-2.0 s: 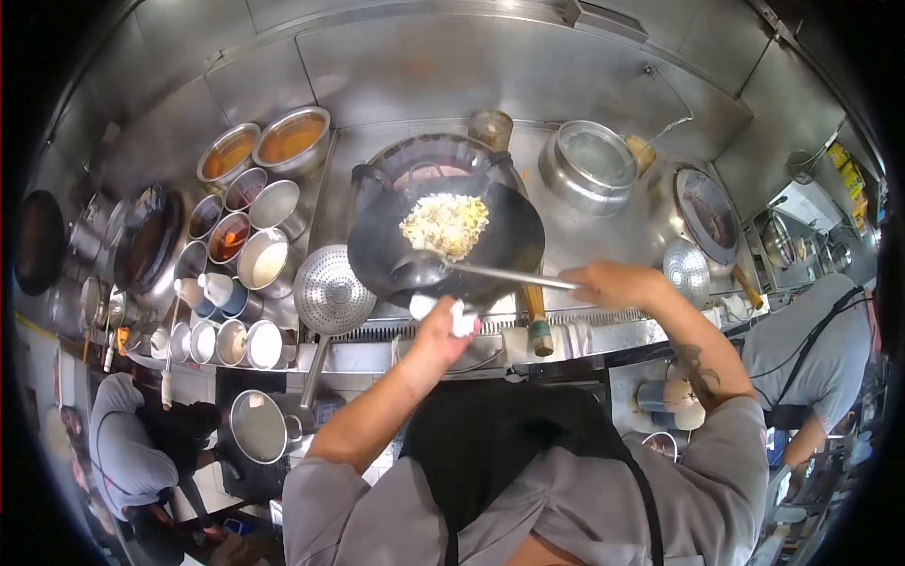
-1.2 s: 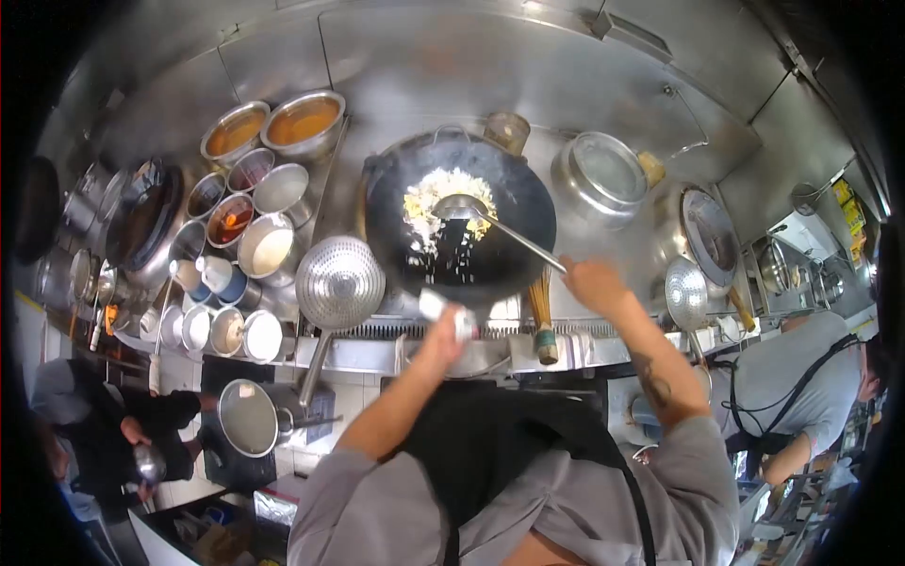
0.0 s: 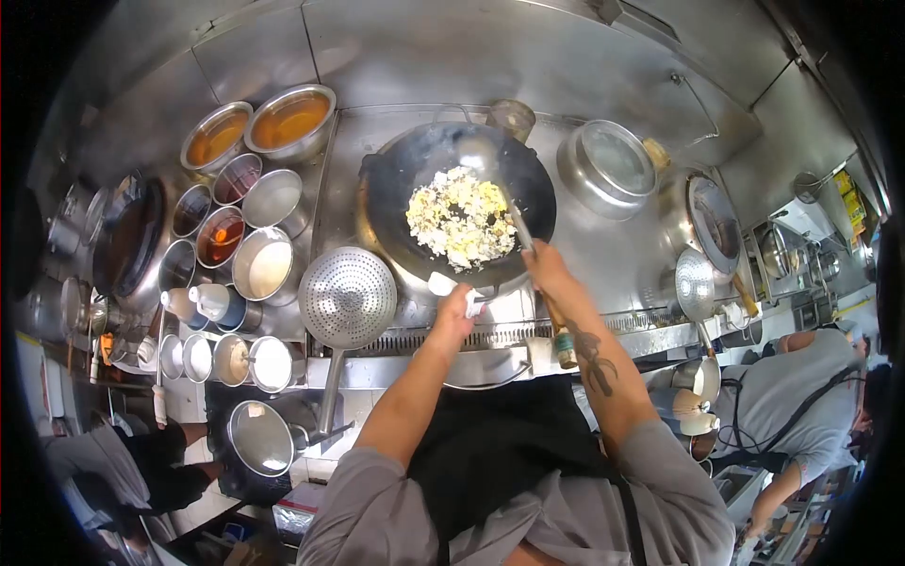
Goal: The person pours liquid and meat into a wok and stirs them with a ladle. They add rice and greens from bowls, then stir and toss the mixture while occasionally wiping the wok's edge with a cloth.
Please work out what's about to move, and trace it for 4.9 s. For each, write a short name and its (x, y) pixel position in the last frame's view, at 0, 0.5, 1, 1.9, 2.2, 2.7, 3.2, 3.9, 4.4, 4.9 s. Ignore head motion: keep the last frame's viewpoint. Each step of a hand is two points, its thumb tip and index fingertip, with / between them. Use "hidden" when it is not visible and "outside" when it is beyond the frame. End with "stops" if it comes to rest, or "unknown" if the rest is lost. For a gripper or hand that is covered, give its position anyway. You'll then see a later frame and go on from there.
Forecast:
black wok with fried rice: (458, 205) (478, 252) (507, 248) (472, 225) (461, 211) (464, 212) (464, 212) (464, 212) (461, 217) (471, 232)
metal ladle with wooden handle: (512, 215) (542, 253) (561, 257) (550, 244) (554, 230) (515, 154) (514, 147) (502, 158) (507, 190) (513, 182)
white cloth: (455, 293) (472, 336) (488, 343) (455, 319) (452, 292) (393, 434) (419, 539) (442, 330) (459, 297) (462, 316)
left hand: (469, 284)/(471, 285) (484, 311)/(489, 311) (495, 334)/(500, 336) (466, 312)/(470, 313) (457, 277)/(463, 281) (405, 426)/(401, 421) (408, 529)/(412, 526) (418, 314)/(448, 311) (466, 279)/(471, 280) (478, 317)/(484, 312)
right hand: (525, 257)/(529, 254) (597, 306)/(597, 288) (614, 296)/(609, 280) (599, 320)/(598, 295) (638, 251)/(624, 232) (542, 67)/(550, 79) (547, 67)/(554, 78) (523, 85)/(530, 97) (526, 119)/(541, 123) (534, 94)/(533, 104)

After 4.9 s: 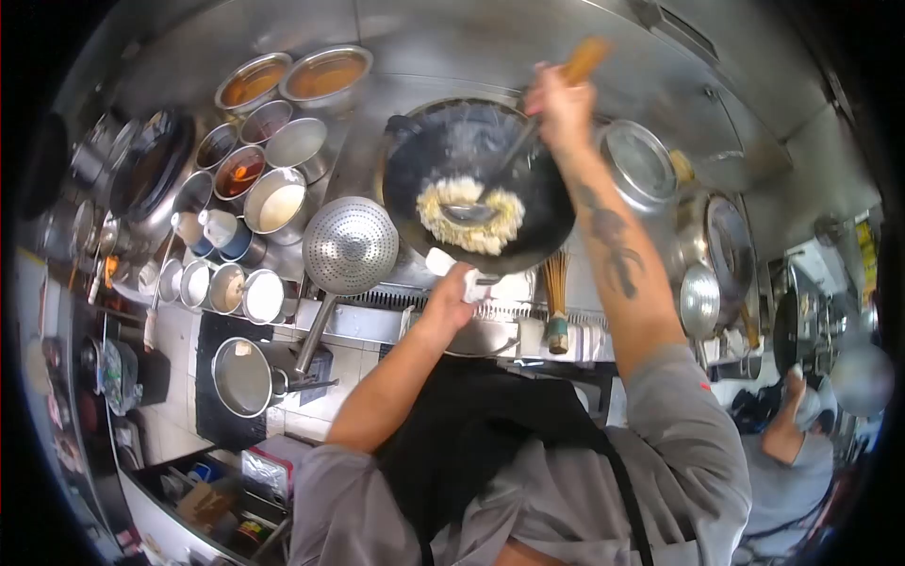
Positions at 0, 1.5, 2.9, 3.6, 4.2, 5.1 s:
black wok with fried rice: (478, 192) (469, 175) (473, 175) (473, 201) (475, 189) (484, 176)
metal ladle with wooden handle: (520, 141) (508, 114) (575, 153) (546, 144) (522, 155) (560, 120)
white cloth: (455, 273) (449, 254) (456, 261) (456, 274) (449, 269) (458, 268)
left hand: (471, 276)/(478, 274) (461, 240)/(466, 240) (461, 243)/(465, 246) (469, 270)/(473, 270) (463, 265)/(467, 268) (458, 246)/(465, 249)
right hand: (549, 62)/(547, 72) (519, 45)/(528, 53) (601, 87)/(605, 99) (591, 57)/(588, 74) (552, 73)/(556, 83) (562, 50)/(562, 64)

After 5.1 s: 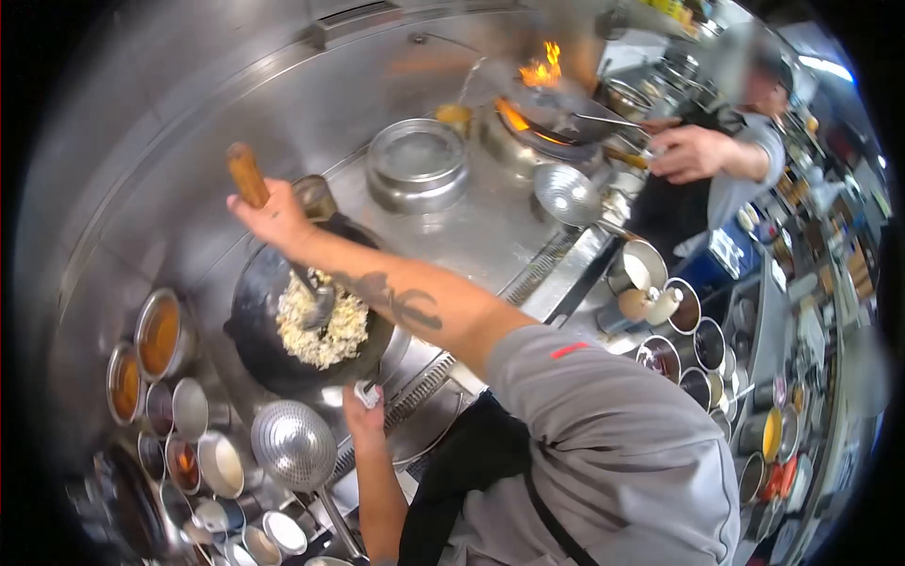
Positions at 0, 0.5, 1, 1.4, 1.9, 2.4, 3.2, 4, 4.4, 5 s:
black wok with fried rice: (311, 314) (314, 310) (332, 340) (326, 343) (311, 342) (303, 325) (301, 329) (303, 329) (313, 340) (318, 343)
metal ladle with wooden handle: (290, 255) (292, 303) (326, 321) (300, 315) (255, 283) (268, 296) (258, 298) (291, 311) (294, 291) (298, 297)
white cloth: (365, 393) (361, 394) (360, 415) (356, 424) (363, 427) (347, 393) (347, 392) (347, 390) (355, 411) (361, 414)
left hand: (349, 379)/(355, 376) (350, 378)/(353, 379) (354, 405)/(362, 401) (348, 405)/(356, 403) (358, 413)/(362, 409) (344, 378)/(349, 375) (348, 378)/(351, 374) (348, 377)/(352, 375) (364, 402)/(366, 401) (365, 406)/(369, 404)
right hand: (236, 205)/(248, 211) (222, 264)/(230, 264) (256, 253)/(270, 259) (195, 227)/(213, 233) (209, 174)/(233, 194) (223, 233)/(235, 235) (219, 235)/(234, 241) (242, 259)/(256, 259) (245, 218)/(257, 222) (243, 225)/(253, 228)

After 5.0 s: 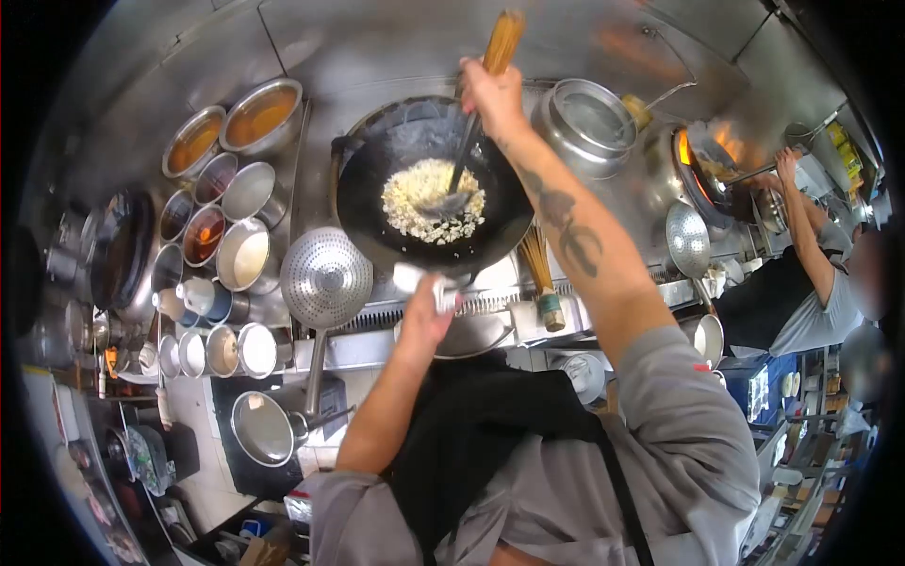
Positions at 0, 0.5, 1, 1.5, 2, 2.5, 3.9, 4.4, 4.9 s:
black wok with fried rice: (436, 198) (428, 178) (422, 177) (421, 176) (435, 219) (439, 198) (430, 174) (422, 174) (426, 230)
metal ladle with wooden handle: (468, 141) (458, 120) (437, 109) (451, 139) (496, 119) (467, 118) (465, 109) (445, 105) (490, 109)
white cloth: (427, 286) (422, 264) (422, 260) (427, 262) (431, 313) (424, 293) (416, 265) (418, 263) (439, 326)
left hand: (436, 281)/(441, 281) (427, 251)/(432, 252) (431, 249)/(438, 249) (436, 251)/(437, 252) (441, 283)/(446, 283) (431, 281)/(436, 281) (424, 255)/(425, 256) (429, 249)/(430, 252) (452, 294)/(454, 291)
right hand: (465, 50)/(471, 59) (468, 45)/(475, 55) (432, 50)/(442, 61) (442, 72)/(453, 84) (504, 45)/(508, 62) (464, 12)/(472, 30) (477, 39)/(484, 53) (456, 50)/(463, 63) (499, 32)/(505, 45)

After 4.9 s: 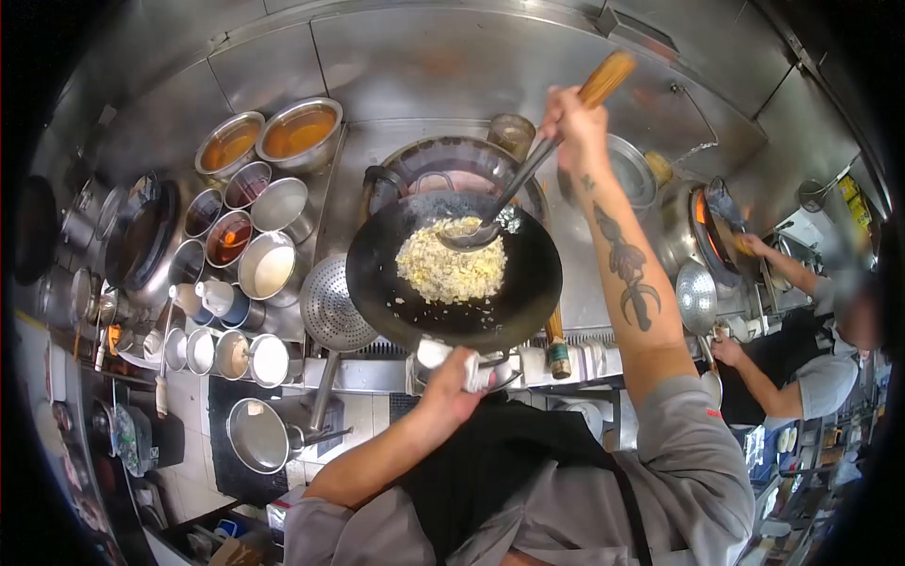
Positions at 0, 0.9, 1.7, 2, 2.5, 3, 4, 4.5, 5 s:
black wok with fried rice: (454, 272) (466, 249) (453, 217) (453, 218) (449, 217) (462, 236) (459, 223) (451, 220) (448, 220)
metal ladle with wooden handle: (529, 167) (519, 167) (488, 162) (484, 159) (464, 185) (501, 198) (539, 148) (486, 162) (458, 182)
white cloth: (455, 364) (451, 370) (442, 301) (442, 300) (440, 298) (444, 317) (441, 305) stops
left hand: (471, 335)/(473, 333) (462, 347)/(467, 346) (449, 285)/(456, 287) (448, 286)/(457, 289) (449, 287)/(454, 288) (456, 321)/(460, 319) (449, 295)/(455, 297) (452, 289)/(457, 289) (452, 289)/(456, 289)
right hand: (545, 93)/(550, 106) (535, 87)/(539, 107) (485, 98)/(495, 113) (484, 99)/(492, 116) (451, 127)/(465, 140) (522, 110)/(522, 128) (569, 78)/(572, 100) (484, 94)/(490, 108) (461, 116)/(472, 131)

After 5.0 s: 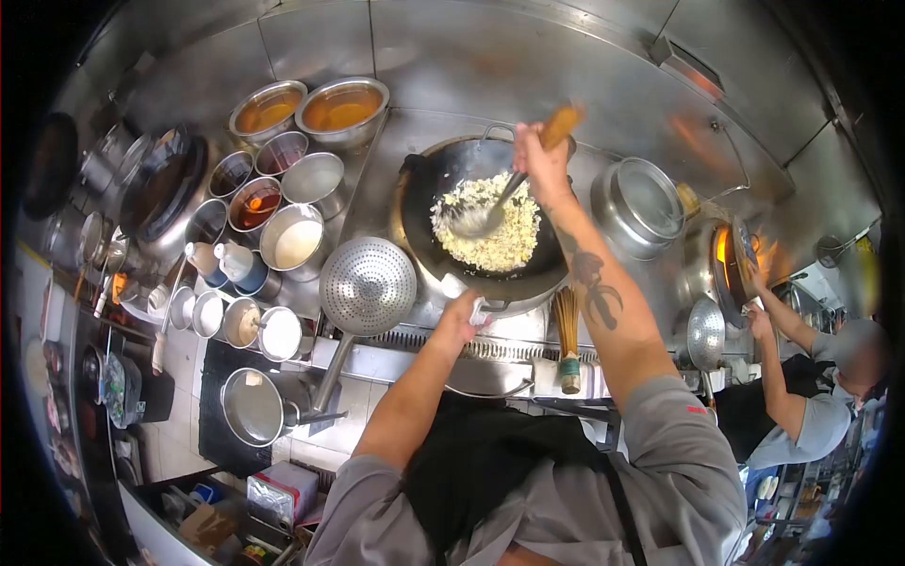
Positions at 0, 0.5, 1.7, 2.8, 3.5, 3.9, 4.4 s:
black wok with fried rice: (485, 221) (491, 263) (484, 216) (481, 219) (495, 274) (503, 260) (501, 254)
metal ladle with wooden handle: (512, 185) (580, 202) (523, 171) (513, 169) (576, 188) (590, 168) (581, 177)
white cloth: (467, 297) (474, 342) (466, 298) (462, 296) (486, 364) (476, 371) (470, 369)
left hand: (479, 289)/(483, 291) (488, 327)/(492, 329) (478, 292)/(481, 293) (475, 288)/(478, 289) (503, 338)/(507, 339) (489, 350)/(492, 352) (484, 350)/(487, 351)
right hand: (525, 121)/(533, 138) (612, 116)/(613, 131) (557, 117)/(558, 133) (532, 111)/(538, 126) (601, 112)/(603, 126) (616, 92)/(617, 106) (614, 110)/(613, 128)

